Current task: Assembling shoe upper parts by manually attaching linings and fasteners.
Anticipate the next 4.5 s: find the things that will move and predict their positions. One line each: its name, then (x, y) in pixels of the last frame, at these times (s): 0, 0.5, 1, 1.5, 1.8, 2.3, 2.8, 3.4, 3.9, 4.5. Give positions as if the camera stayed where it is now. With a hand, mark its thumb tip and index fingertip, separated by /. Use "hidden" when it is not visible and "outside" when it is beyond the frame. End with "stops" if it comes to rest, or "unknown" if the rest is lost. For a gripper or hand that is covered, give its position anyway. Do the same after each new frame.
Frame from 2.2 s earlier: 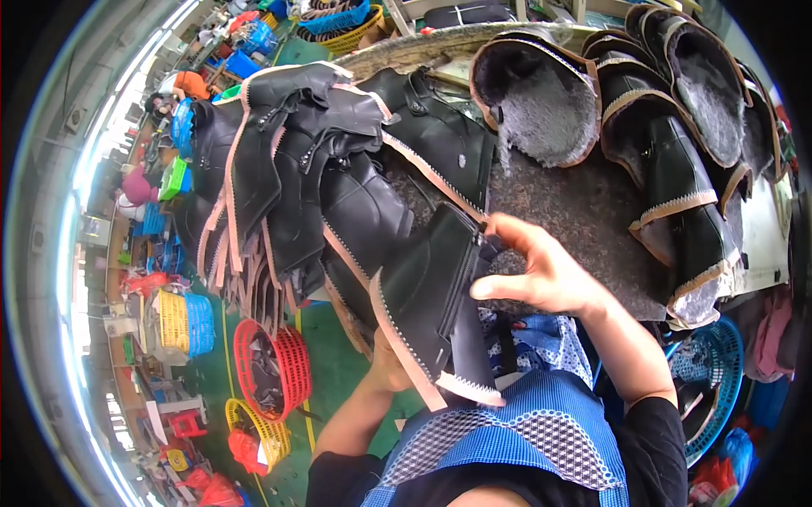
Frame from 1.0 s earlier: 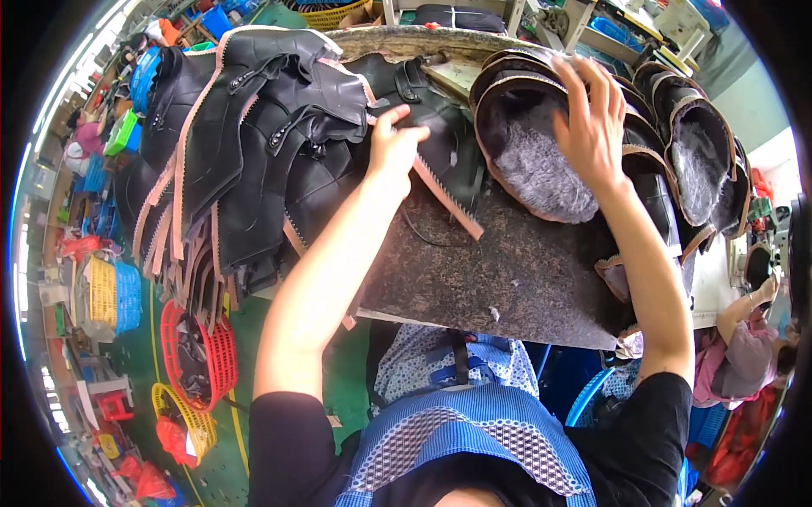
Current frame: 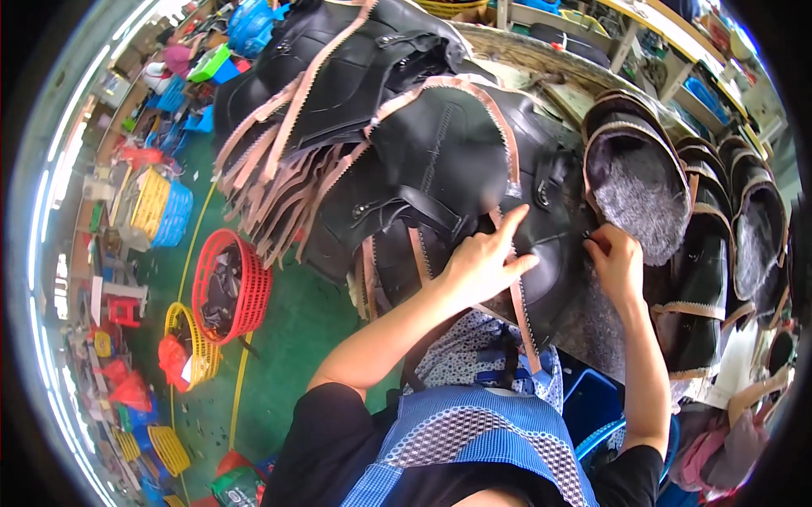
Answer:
black fur-lined boot upper: (539, 215) (535, 210) (535, 210) (535, 210) (535, 210) (535, 210) (535, 210) (535, 210) (539, 209) (558, 213)
black fur-lined boot upper: (425, 177) (418, 183) (444, 99) (474, 162) stops
small black zipper slider: (587, 234) (544, 258) (570, 257) (589, 290) (559, 307) (562, 304) (564, 325) (622, 335) (590, 315) (597, 320)
left hand: (532, 263)/(520, 209) (368, 203)/(334, 161) (346, 59)/(381, 20) (482, 181)/(466, 146) (547, 320)/(564, 296) (556, 318)/(559, 306) (553, 320)/(562, 335) (542, 351)/(558, 329) (543, 285)/(542, 274) (574, 318)/(580, 322)
right hand: (591, 245)/(598, 242) (554, 261)/(550, 262) (576, 263)/(571, 266) (593, 299)/(595, 296) (567, 307)/(563, 317) (567, 316)/(566, 289) (575, 329)/(572, 324) (633, 328)/(627, 331) (597, 310)/(597, 310) (615, 332)/(612, 332)

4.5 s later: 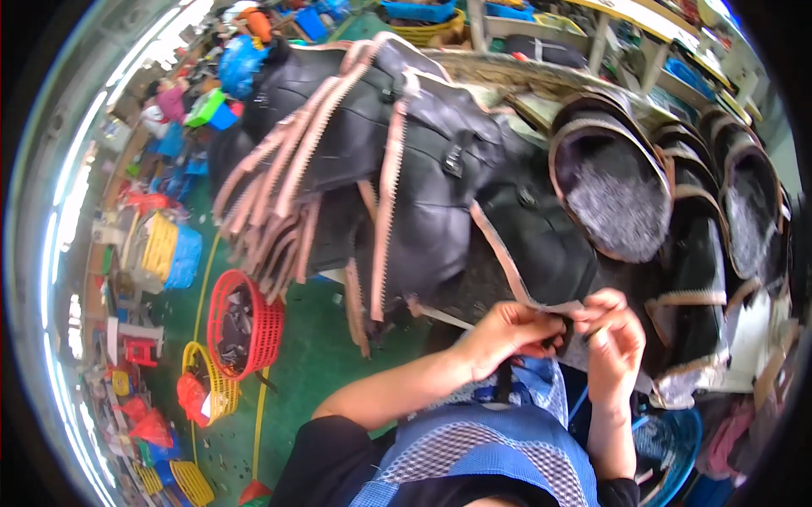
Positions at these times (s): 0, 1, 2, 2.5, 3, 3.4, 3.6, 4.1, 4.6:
black fur-lined boot upper: (530, 222) (545, 226) (528, 235) (514, 223) (497, 76) (538, 219) (536, 226) (530, 240) (519, 258)
small black zipper slider: (574, 323) (587, 341) (560, 348) (566, 312) (570, 266) (571, 225) (572, 237) hidden hidden
left hand: (554, 324)/(562, 327) (579, 335)/(587, 325) (554, 348)/(558, 351) (504, 299)/(527, 264) unknown
right hand: (593, 333)/(591, 332) (598, 338)/(607, 332) (569, 344)/(573, 335) (589, 318)/(590, 306) (563, 204)/(559, 185) (603, 282)/(595, 257) (617, 280)/(622, 261) (584, 289)/(590, 279) (555, 304)/(542, 297)

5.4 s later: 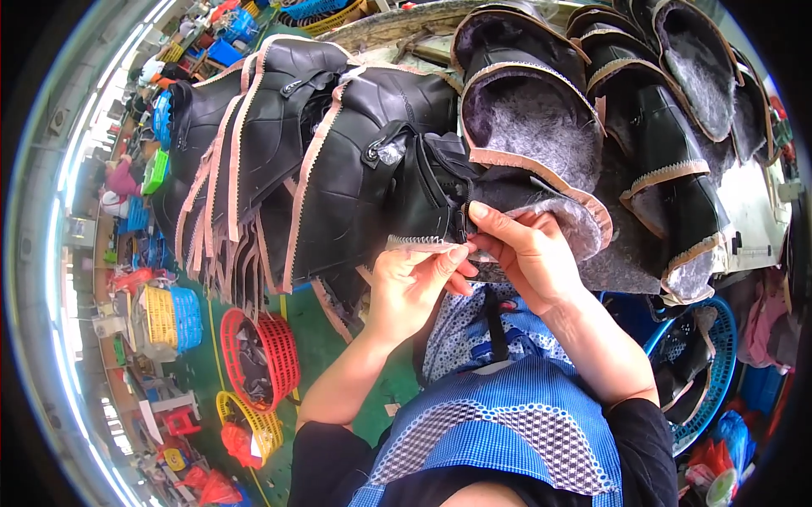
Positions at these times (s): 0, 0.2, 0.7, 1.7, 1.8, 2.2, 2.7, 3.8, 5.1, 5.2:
black fur-lined boot upper: (476, 209) (478, 208) (477, 209) (468, 204) (464, 209) (430, 239) (418, 242) stops
small black zipper slider: hidden hidden hidden hidden hidden (472, 233) (449, 258) (450, 236) (457, 248) (456, 248)
left hand: (460, 256)/(470, 250) (460, 254)/(468, 248) (457, 245)/(459, 251) (479, 233)/(475, 229) (476, 239)/(473, 232) (441, 265)/(447, 264) (424, 283)/(432, 275) (425, 293)/(430, 287) (434, 301)/(431, 299) (433, 301)/(431, 299)
right hand: (480, 206)/(476, 222) (473, 217)/(474, 232) (475, 238)/(471, 236) (519, 219)/(521, 191) (508, 227)/(511, 202) (465, 243)/(475, 245) (454, 262)/(464, 259) (450, 247)/(461, 246) (456, 261)/(464, 261) (455, 262)/(464, 261)

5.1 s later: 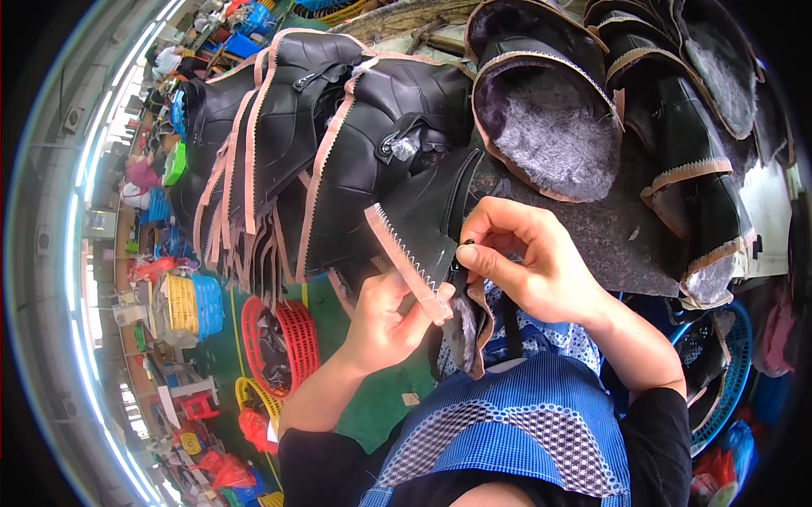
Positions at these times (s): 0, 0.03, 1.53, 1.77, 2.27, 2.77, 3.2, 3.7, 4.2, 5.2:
black fur-lined boot upper: (431, 234) (431, 234) (491, 225) (563, 160) (543, 108) (529, 77) hidden hidden (764, 242) (751, 257)
short stack of nested boot uppers: (535, 44) (535, 44) (535, 44) (535, 44) (535, 44) (525, 43) hidden (781, 317) (746, 201) (744, 211)
long stack of nested boot uppers: (672, 129) (672, 129) (672, 129) (672, 129) (672, 129) (672, 129) (679, 137) (684, 144) (674, 142) (653, 122)
left hand: (444, 296)/(442, 294) (443, 296)/(442, 294) (535, 294)/(547, 290) (617, 165)/(606, 162) (571, 118)/(566, 89) (470, 119)/(447, 93) (573, 166)/(530, 101) (684, 170)/(713, 151) (654, 126)/(693, 121) (519, 122)/(519, 112)
right hand: (466, 257)/(474, 257) (465, 257)/(474, 257) (586, 158)/(595, 129) (667, 134)/(662, 116) (555, 67)/outside (525, 24)/(530, 21) unknown

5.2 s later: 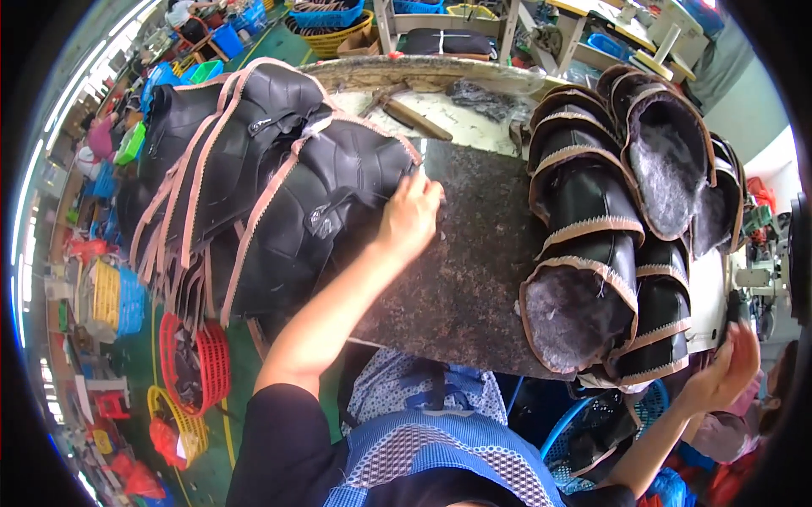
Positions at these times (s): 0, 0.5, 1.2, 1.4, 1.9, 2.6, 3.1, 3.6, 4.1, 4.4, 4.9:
black fur-lined boot upper: (317, 209) (317, 209) (317, 209) (317, 209) (317, 209) (296, 223) (283, 227) (327, 230) (340, 279) (353, 302) (348, 291)
clear plastic bag of sliders: (488, 101) (505, 108) (469, 99) (470, 105) (496, 127) (472, 124) (466, 111) stops
handful of black zipper sliders: hidden hidden hidden hidden hidden hidden (439, 139) (409, 210) (434, 199) (450, 192) (450, 192)
left hand: (448, 208)/(451, 199) (375, 264)/(384, 253) (452, 78)/(448, 82) (435, 85)/(430, 88) (430, 113)/(423, 104) (256, 178)/(274, 171) (245, 183)/(257, 186) (292, 176)/(310, 180) (294, 270)/(295, 267) (309, 297)/(297, 307) (316, 315)/(312, 323)
right hand: (733, 344)/(742, 331) (538, 82)/(541, 82) (481, 85)/(486, 98) (469, 86)/(477, 87) (444, 117)/(447, 112) (447, 103)/(463, 106) (425, 138)/(447, 147) (393, 218)/(401, 205) (388, 261)/(380, 251) (384, 312)/(390, 287) (412, 276)/(400, 272)

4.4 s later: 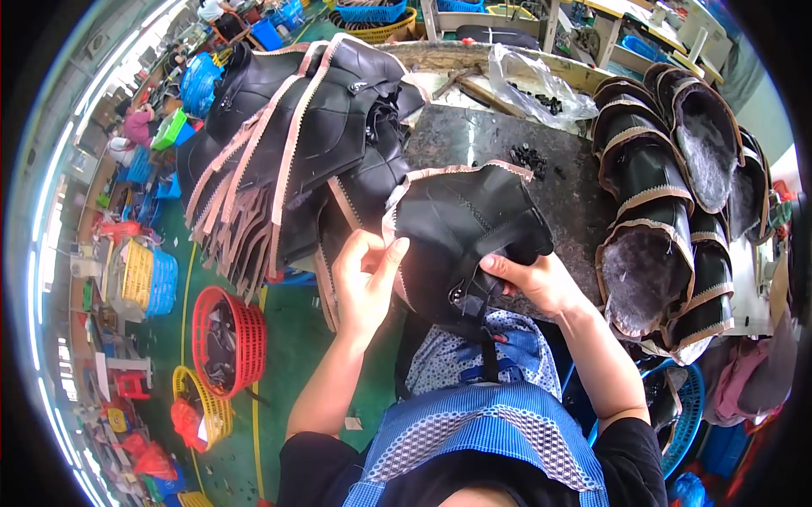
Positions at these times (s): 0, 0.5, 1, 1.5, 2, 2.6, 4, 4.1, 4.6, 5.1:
black fur-lined boot upper: (463, 241) (454, 232) (463, 227) (458, 212) (453, 197) (453, 197) (470, 206) (470, 203) (486, 207) (495, 210)
small black zipper slider: (558, 171) (558, 171) (558, 171) (558, 171) (562, 171) (537, 218) (555, 325) (549, 325) (552, 327) (564, 334)
left hand: (404, 244)/(389, 255) (403, 268)/(400, 276) (440, 254)/(425, 218) (422, 203)/(407, 222) (399, 222)/(377, 200) (503, 241)/(511, 234) (510, 328)/(510, 319) (515, 324)/(518, 323) (531, 314)/(537, 312) (549, 313)/(554, 308)
right hand: (486, 257)/(486, 237) (505, 228)/(493, 226) (483, 255)/(485, 242) (456, 171)/(476, 178) (563, 171)/(571, 169) (545, 227)/(551, 205) (564, 316)/(555, 321) (561, 316)/(551, 320) (562, 321)/(553, 318) (567, 336)/(575, 326)

